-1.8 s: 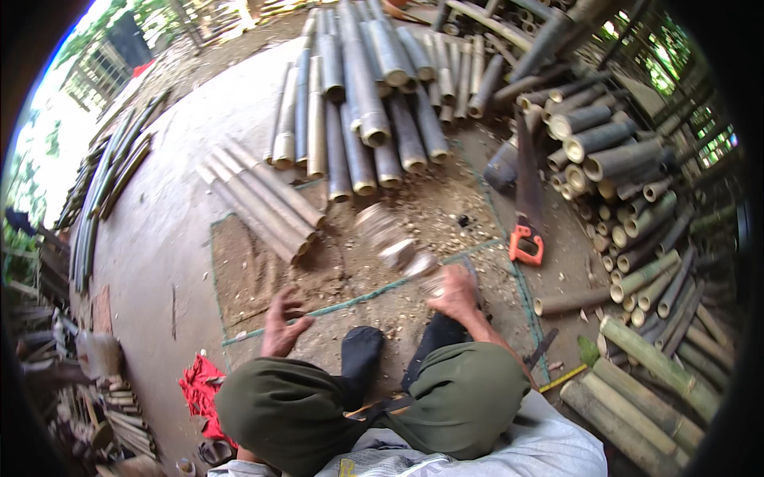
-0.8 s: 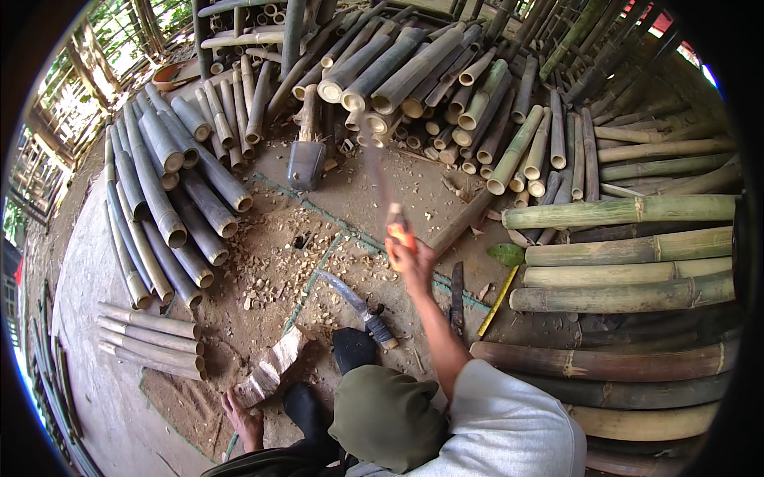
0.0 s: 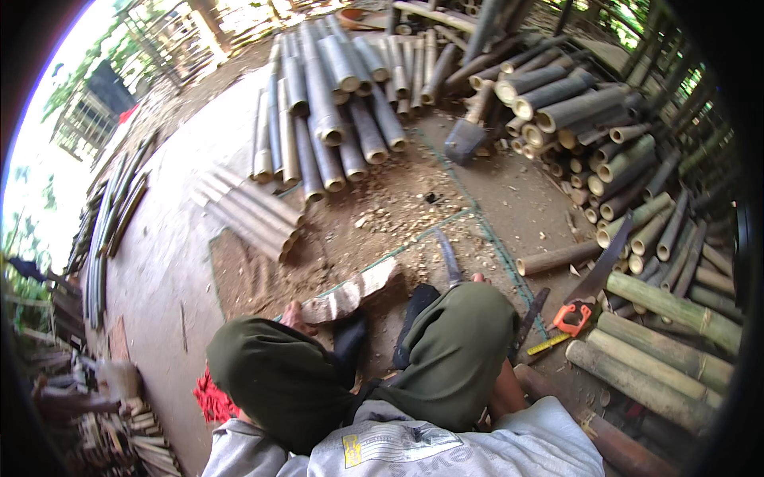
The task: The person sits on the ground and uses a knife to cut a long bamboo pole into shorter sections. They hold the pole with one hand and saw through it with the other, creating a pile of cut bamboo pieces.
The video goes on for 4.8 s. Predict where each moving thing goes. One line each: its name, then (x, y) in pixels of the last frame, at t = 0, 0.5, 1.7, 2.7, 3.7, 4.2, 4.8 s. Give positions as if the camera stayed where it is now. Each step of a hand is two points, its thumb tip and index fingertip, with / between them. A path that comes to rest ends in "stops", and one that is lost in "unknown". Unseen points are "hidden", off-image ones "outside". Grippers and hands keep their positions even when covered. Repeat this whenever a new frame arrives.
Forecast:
notched wooden block: (349, 293) (378, 291) stops
large knife with black-wrapped handle: (450, 262) hidden (420, 288) (406, 282) (409, 282) (413, 293) (392, 282)
tan bamboo pole section: (236, 230) (236, 230) (229, 234) (269, 252) (265, 252) stops
left hand: (314, 331)/(300, 310) (340, 330)/(331, 313) (258, 251)/(259, 256) (258, 238)/(263, 242) (271, 243)/(264, 243) stops
right hand: (461, 288)/(473, 281) (545, 271)/(536, 272) (402, 316)/(405, 321) (407, 311)/(417, 304) (396, 298)/(398, 303) (402, 324)/(410, 309) (397, 309)/(408, 300)

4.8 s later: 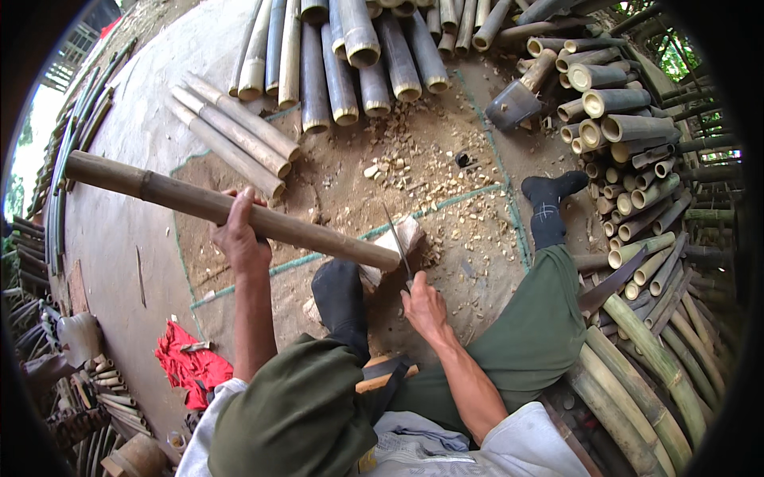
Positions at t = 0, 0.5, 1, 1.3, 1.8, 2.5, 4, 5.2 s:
large knife with black-wrapped handle: (400, 253) (400, 244) (409, 236) (394, 239) (400, 238) (404, 230) (399, 235) (410, 237)
tan bamboo pole section: (241, 213) (232, 211) (235, 208) (231, 209) (230, 208) (231, 200) (228, 215) (232, 210)
left hand: (250, 189)/(237, 188) (247, 191)/(232, 186) (253, 196)/(237, 184) (253, 197)/(237, 181) (236, 185)/(224, 183) (246, 180)/(232, 174) (223, 186)/(209, 184) (236, 194)/(221, 174)
right hand: (404, 290)/(418, 281) (402, 285)/(416, 272) (399, 281)/(415, 272) (398, 289)/(413, 276) (397, 283)/(413, 273) (394, 277)/(412, 268) (400, 282)/(416, 271) (400, 281)/(416, 273)

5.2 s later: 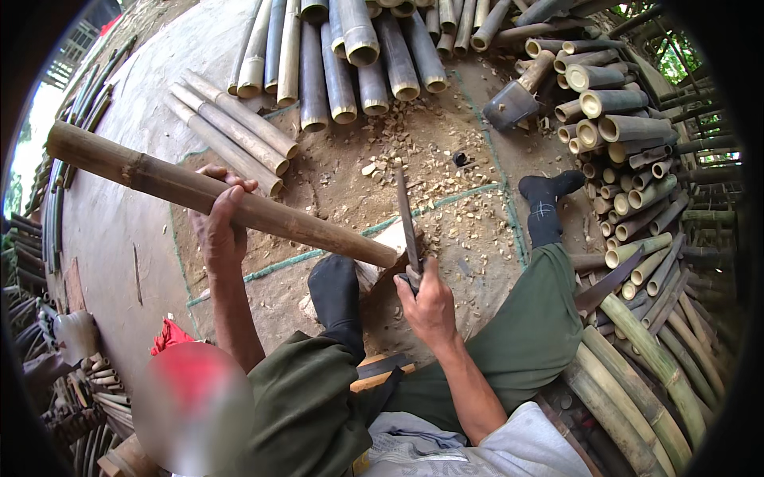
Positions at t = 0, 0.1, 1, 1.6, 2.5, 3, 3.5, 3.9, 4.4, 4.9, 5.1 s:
large knife with black-wrapped handle: (409, 235) (398, 250) (404, 237) (401, 245) (401, 244) (399, 238) (401, 229) (397, 236) (416, 233) (408, 249) (409, 251)
tan bamboo pole section: (232, 204) (233, 199) (225, 198) (226, 200) (226, 203) (220, 209) (217, 227) (214, 227) (225, 224) (307, 218) (305, 215)
left hand: (236, 188)/(221, 168) (238, 186)/(223, 165) (231, 174)/(214, 169) (232, 184)/(217, 161) (229, 179)/(215, 170) (230, 194)/(212, 173) (203, 202)/(193, 194) (220, 215)/(202, 190) (207, 201)/(197, 192) (299, 253)/(284, 231) (290, 236)/(285, 203)
right hand: (399, 279)/(416, 271) (402, 281)/(417, 274) (408, 277)/(421, 271) (399, 283)/(415, 276) (403, 280)/(418, 270) (405, 284)/(419, 273) (403, 282)/(421, 271) (402, 291)/(416, 281) (404, 284)/(422, 273) (401, 290)/(413, 284) (397, 289)/(407, 287)

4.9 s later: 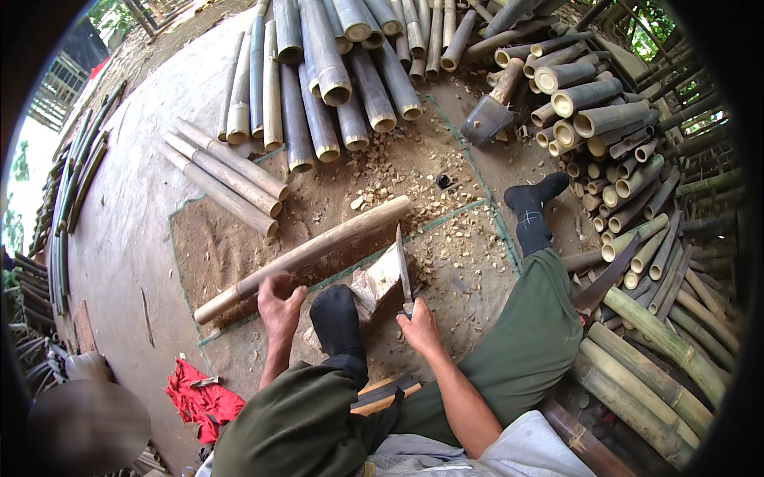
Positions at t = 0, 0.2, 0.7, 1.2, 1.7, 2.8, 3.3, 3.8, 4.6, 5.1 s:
large knife with black-wrapped handle: (403, 274) (405, 276) (390, 279) (398, 274) (392, 273) (399, 276) (397, 264) (386, 264) (386, 262) (394, 263)
tan bamboo pole section: (303, 255) (302, 252) (164, 198) (240, 252) (242, 255) (239, 238) (237, 234) (235, 251) stops
left hand: (300, 289)/(283, 269) (289, 273)/(282, 243) (183, 194)/(181, 181) (233, 234)/(228, 230) (232, 230)/(222, 232) (246, 213)/(230, 214) (250, 211)/(233, 208) (224, 223)/(213, 225) (235, 230)/(220, 214) (223, 225)/(208, 223)

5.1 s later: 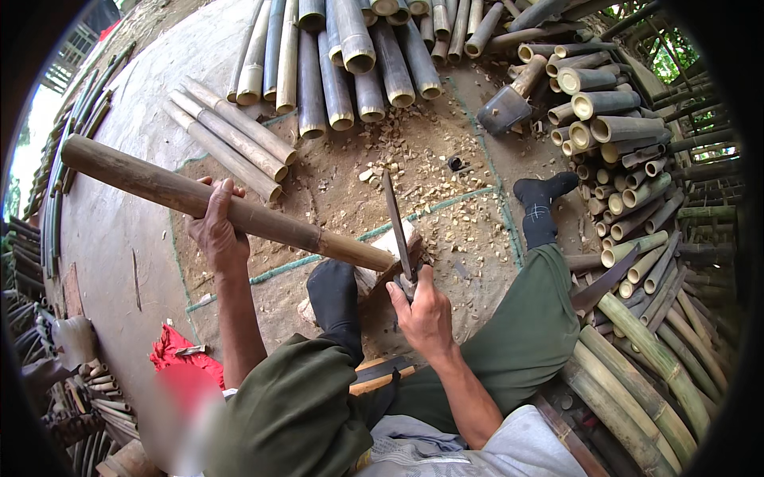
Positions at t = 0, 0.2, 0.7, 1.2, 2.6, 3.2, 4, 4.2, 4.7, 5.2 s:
large knife with black-wrapped handle: (400, 238) (393, 248) (389, 242) (396, 234) (399, 259) (393, 244) (393, 238) (401, 255) stops
tan bamboo pole section: (234, 211) (233, 205) (227, 207) (232, 222) (225, 222) (221, 223) (216, 235) (218, 235) (216, 236) (223, 158)
left hand: (227, 181)/(210, 179) (232, 179)/(215, 172) (235, 184)/(218, 171) (215, 191)/(202, 193) (221, 195)/(203, 191) (209, 206)/(201, 194) (220, 218)/(205, 204) (221, 220)/(205, 201) (232, 228)/(209, 196) (329, 239)/(310, 187)
right hand: (393, 287)/(411, 280) (395, 285)/(410, 280) (396, 293)/(412, 286) (394, 288)/(412, 282) (396, 286)/(412, 281) (396, 286)/(412, 282) (395, 288)/(412, 284) (396, 289)/(412, 285) (408, 287)/(424, 281) (403, 287)/(416, 280)

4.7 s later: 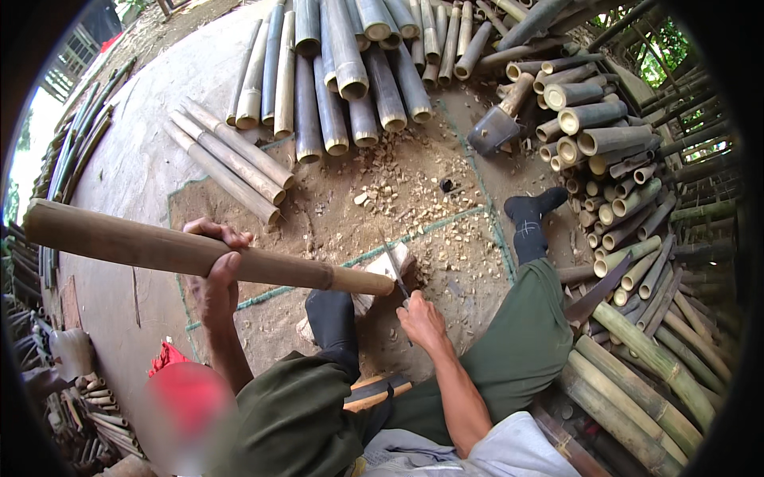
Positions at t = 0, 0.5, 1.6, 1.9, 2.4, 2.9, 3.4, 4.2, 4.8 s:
large knife with black-wrapped handle: (398, 277) (395, 274) (400, 273) (405, 275) (430, 287) (397, 282) (388, 268) (392, 265) (391, 262)
tan bamboo pole section: (217, 259) (224, 185) (175, 185) stops
tan bamboo pole section: (218, 172) (218, 172) (218, 172) (204, 173) (252, 227) (237, 246) (237, 233) (238, 225) (233, 235)
left hand: (233, 251)/(211, 221) (323, 262)/(304, 212) (242, 218)/(224, 200) (260, 204)/(246, 211) (226, 209)/(240, 210) (226, 218)/(225, 223) (246, 218)/(237, 208) (254, 213)/(241, 199) (238, 212)/(222, 210)
right hand: (401, 306)/(416, 300) (396, 306)/(409, 299) (400, 309)/(410, 307) (397, 314)/(405, 306) (412, 314)/(426, 305) (394, 323)/(411, 314) (391, 307)/(407, 302) (395, 308)/(410, 297) (385, 306)/(404, 297)

